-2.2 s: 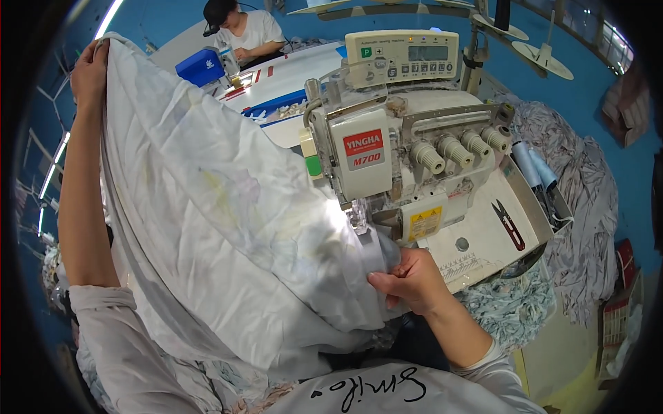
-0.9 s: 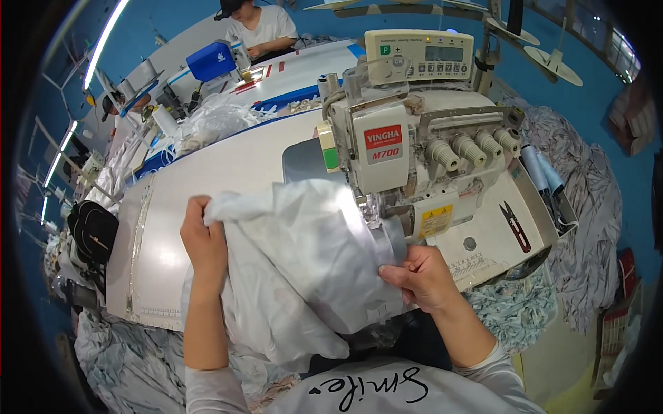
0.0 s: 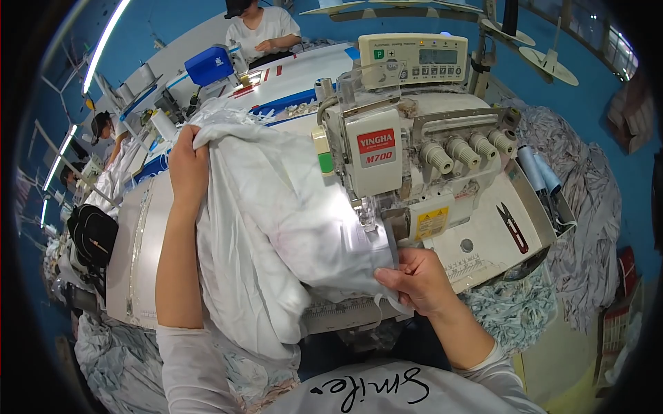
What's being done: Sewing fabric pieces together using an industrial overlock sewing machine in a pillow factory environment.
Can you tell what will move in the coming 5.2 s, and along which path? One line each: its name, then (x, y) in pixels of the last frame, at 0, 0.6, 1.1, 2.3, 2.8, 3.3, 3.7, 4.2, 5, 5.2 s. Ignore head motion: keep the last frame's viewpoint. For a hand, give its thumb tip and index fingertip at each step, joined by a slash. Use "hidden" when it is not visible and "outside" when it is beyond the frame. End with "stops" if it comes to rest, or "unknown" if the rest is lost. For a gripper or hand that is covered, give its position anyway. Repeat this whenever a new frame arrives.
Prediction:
white and pale blue printed fabric cover: (275, 228) (269, 226) (268, 227) (273, 225) (264, 225) (258, 211) (256, 291) (252, 294) stops
red and black thread snips: (513, 228) (513, 228) (513, 228) (513, 228) (513, 228) (513, 228) (513, 226) (437, 238) (347, 225) (373, 248)
left hand: (202, 137)/(202, 134) (364, 303)/(383, 250) (359, 282)/(353, 274) (350, 286)/(361, 269) (336, 278)/(358, 260) (319, 228)/(342, 212) (294, 224)/(305, 211) (300, 223)/(289, 222) (298, 229)/(289, 227) (292, 235)/(290, 224)
right hand: (377, 271)/(382, 278) (387, 286)/(391, 279) (411, 262)/(412, 244) (383, 275)/(388, 286) (380, 271)/(388, 263) (400, 259)/(402, 244) (517, 234)/(524, 222) (453, 251)/(455, 232) (369, 240)/(371, 218) (402, 255)/(407, 231)

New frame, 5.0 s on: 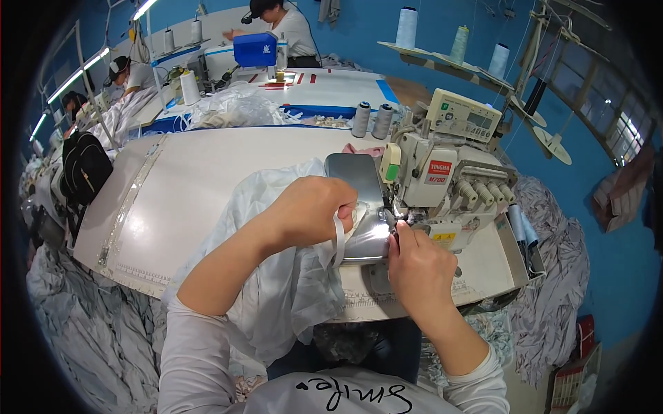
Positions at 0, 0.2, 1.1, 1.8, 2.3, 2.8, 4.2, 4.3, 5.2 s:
white and pale blue printed fabric cover: (278, 274) (275, 275) (262, 281) (293, 351) (302, 293) (119, 337) hidden hidden hidden
red and black thread snips: (394, 224) (409, 246) (487, 283) stops
left hand: (343, 220)/(336, 216) (333, 224)/(334, 214) (235, 298)/(234, 275) (250, 320)/(253, 314) (247, 401)/(200, 325) (77, 328)/(65, 328) (230, 378)/(221, 380) (228, 376)/(220, 378) (205, 323)/(202, 327)
right hand: (395, 243)/(403, 226) (419, 260)/(429, 241) (285, 319)/(266, 299) (383, 340)/(396, 283) (291, 327)/(281, 307) (288, 340)/(268, 327) (156, 289)/(129, 266) (150, 287)/(125, 267) (130, 295)/(126, 261)

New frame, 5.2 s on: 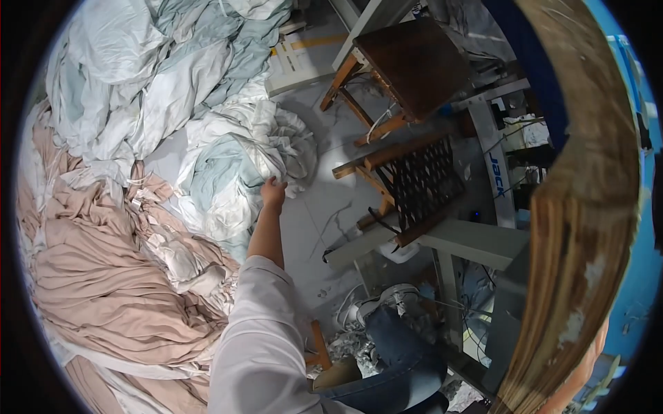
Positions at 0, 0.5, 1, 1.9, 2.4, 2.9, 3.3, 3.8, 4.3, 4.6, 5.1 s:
left hand: (286, 185)/(276, 178) (281, 174)/(275, 173) (324, 202)/(320, 196) unknown
right hand: outside/(579, 318) outside/(583, 301) (542, 356)/(587, 310) outside/(370, 390) outside unknown

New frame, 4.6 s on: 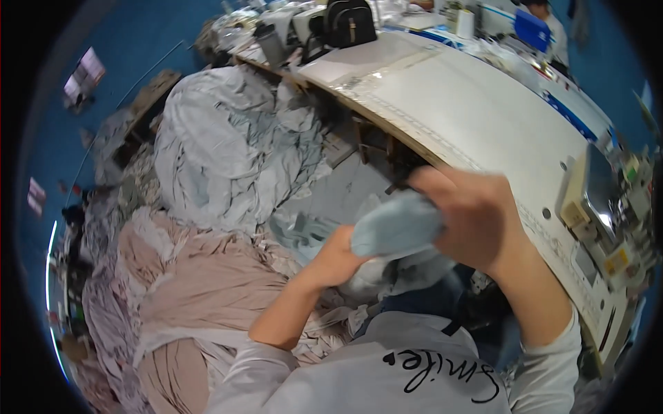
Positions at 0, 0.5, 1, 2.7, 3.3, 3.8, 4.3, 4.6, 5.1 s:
white and pale blue printed fabric cover: (383, 243) (267, 305) (331, 251) (249, 264) (285, 281) (195, 223) (228, 219) (242, 170) (487, 167)
left hand: (385, 257)/(389, 232) (265, 261)/(258, 236) (388, 272)/(384, 226) (135, 190)/(140, 177) (265, 258)/(275, 254) (69, 156)/(77, 151) unknown
right hand: (442, 220)/(425, 191) (450, 244)/(446, 241) (419, 250)/(414, 236) (396, 231)/(401, 226) (413, 241)/(414, 233) (383, 295)/(388, 283) (440, 213)/(435, 212) (487, 311)/(499, 292) (572, 313)/(569, 310)

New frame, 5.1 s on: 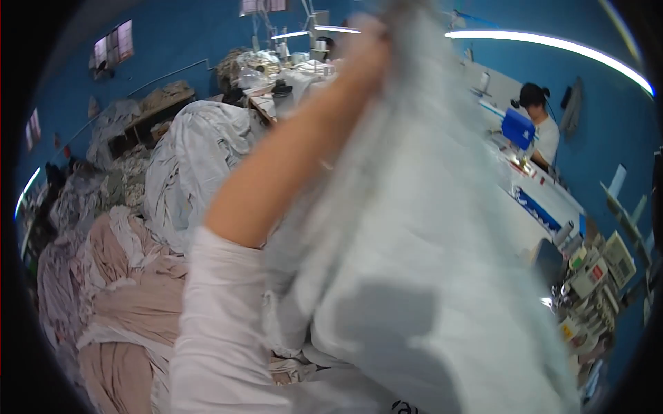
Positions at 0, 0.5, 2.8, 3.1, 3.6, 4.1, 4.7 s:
white and pale blue printed fabric cover: (430, 259) (416, 349) (496, 263) (493, 290) (514, 281) (509, 295) (500, 300)
left hand: (429, 57)/(434, 59) (487, 319)/(502, 313) (480, 68)/(478, 61) (488, 178)/(490, 169) (551, 306)/(554, 302) (555, 295)/(552, 295) (547, 303)/(551, 301)
right hand: (514, 379)/(512, 376) (487, 353)/(487, 351) (526, 364)/(528, 359) (563, 325)/(564, 320) (550, 320)/(561, 305) (534, 358)/(543, 349) (551, 319)/(550, 323)

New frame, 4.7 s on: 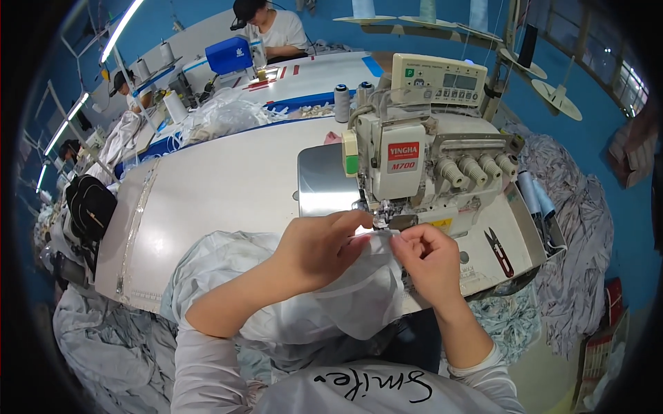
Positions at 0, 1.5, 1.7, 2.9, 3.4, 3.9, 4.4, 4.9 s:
white and pale blue printed fabric cover: (295, 305) (285, 294) (285, 292) (301, 285) (291, 259) (277, 229) (305, 266) (289, 247)
left hand: (363, 241)/(368, 233) (360, 277)/(370, 265) (354, 274)/(370, 264) (210, 310)/(202, 310) (152, 243)/(157, 255) (126, 100)/(128, 109) (237, 289)/(239, 275) (199, 143)/(191, 120)
right hand: (394, 241)/(398, 243) (382, 280)/(375, 282) (386, 276)/(377, 281) (384, 265)/(382, 277) (382, 267)/(383, 280) (382, 268)/(380, 278) stops

